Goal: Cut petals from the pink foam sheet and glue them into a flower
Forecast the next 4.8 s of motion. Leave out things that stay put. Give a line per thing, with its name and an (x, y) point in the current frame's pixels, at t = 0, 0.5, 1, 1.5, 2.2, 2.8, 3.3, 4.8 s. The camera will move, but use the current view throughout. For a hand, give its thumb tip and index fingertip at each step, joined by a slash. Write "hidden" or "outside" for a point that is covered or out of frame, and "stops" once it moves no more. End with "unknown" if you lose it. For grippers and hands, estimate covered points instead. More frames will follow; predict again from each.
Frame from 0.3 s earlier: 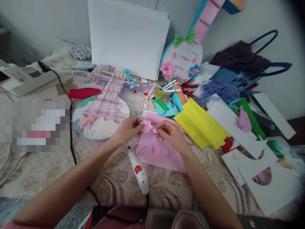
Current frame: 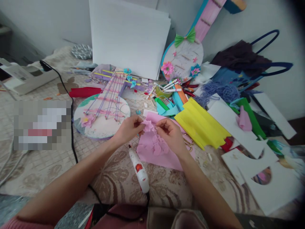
left hand: (146, 126)/(143, 126) (149, 128)/(147, 127) stops
right hand: (157, 129)/(156, 127) (156, 126)/(153, 127) (156, 127)/(153, 126) (156, 127)/(153, 126) (156, 127)/(154, 124) (153, 129)/(155, 119) (155, 126)/(156, 120) (156, 128)/(156, 125)

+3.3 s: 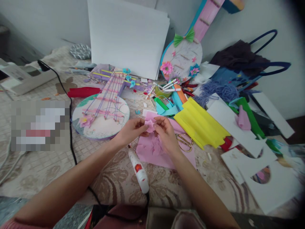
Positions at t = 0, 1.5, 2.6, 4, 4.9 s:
right hand: (154, 126)/(155, 120) (155, 128)/(155, 125) (155, 128)/(151, 129) (153, 132)/(153, 123) (153, 131)/(153, 123)

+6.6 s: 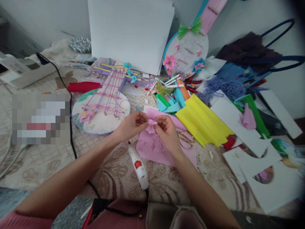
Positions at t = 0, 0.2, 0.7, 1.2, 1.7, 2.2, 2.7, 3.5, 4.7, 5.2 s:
pink foam flower: (151, 126) (151, 126) (151, 125) (153, 125) (153, 125) (145, 117) (142, 113) (142, 118) (137, 108) (142, 113)
white hot glue gun: (138, 166) (138, 166) (138, 166) (138, 166) (138, 166) (138, 166) (137, 163) (159, 139) (145, 156) (135, 161)
left hand: (149, 125)/(148, 121) (149, 127)/(148, 126) (144, 114)/(143, 117) (140, 116)/(140, 108) (145, 121)/(145, 112) (145, 118)/(141, 121) (141, 114)/(138, 116) (141, 118)/(140, 121) (135, 110)/(133, 111) (141, 114)/(137, 116)
right hand: (156, 126)/(157, 119) (156, 125)/(157, 119) (155, 128)/(155, 120) (157, 127)/(157, 119) (157, 128)/(157, 120) (153, 136)/(152, 134) (136, 178)/(136, 172) (150, 148)/(150, 146) (137, 167)/(139, 164) (177, 127)/(172, 126)

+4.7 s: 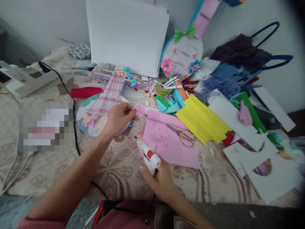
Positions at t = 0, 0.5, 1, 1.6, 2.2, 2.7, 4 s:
pink foam flower: (140, 111) (145, 115) (146, 115) (148, 116) stops
white hot glue gun: (149, 156) (140, 162) stops
left hand: (137, 112)/(135, 114) (143, 116)/(140, 118) (144, 116)/(141, 118) (147, 118)/(144, 119) stops
right hand: (142, 167)/(144, 164) (178, 126)/(174, 126) (172, 127)/(169, 128) (168, 130)/(160, 128) (168, 128)/(162, 126) (171, 127)/(165, 126) (164, 135)/(162, 134)

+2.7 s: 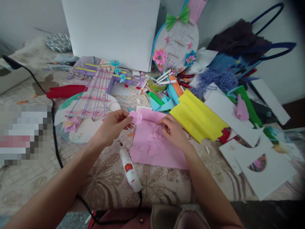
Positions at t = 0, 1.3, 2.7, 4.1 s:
right hand: (165, 128)/(158, 126) (157, 136)/(155, 135) (161, 146)/(154, 150) (169, 138)/(162, 137)

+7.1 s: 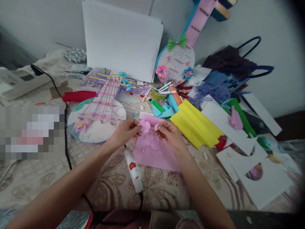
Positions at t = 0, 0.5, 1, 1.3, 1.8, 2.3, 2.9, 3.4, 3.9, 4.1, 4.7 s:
small pink foam petal: (156, 127) (152, 126) (153, 126) (153, 129) (154, 128) (153, 129) (148, 129) hidden hidden hidden hidden
right hand: (158, 127)/(159, 128) (155, 126)/(156, 127) (156, 127)/(157, 127) (158, 127)/(157, 129) (156, 130)/(156, 127) (158, 129)/(153, 128) (153, 129)/(148, 128) (157, 127)/(155, 124) (153, 128)/(154, 125) (154, 128)/(154, 125) (159, 127)/(159, 124)

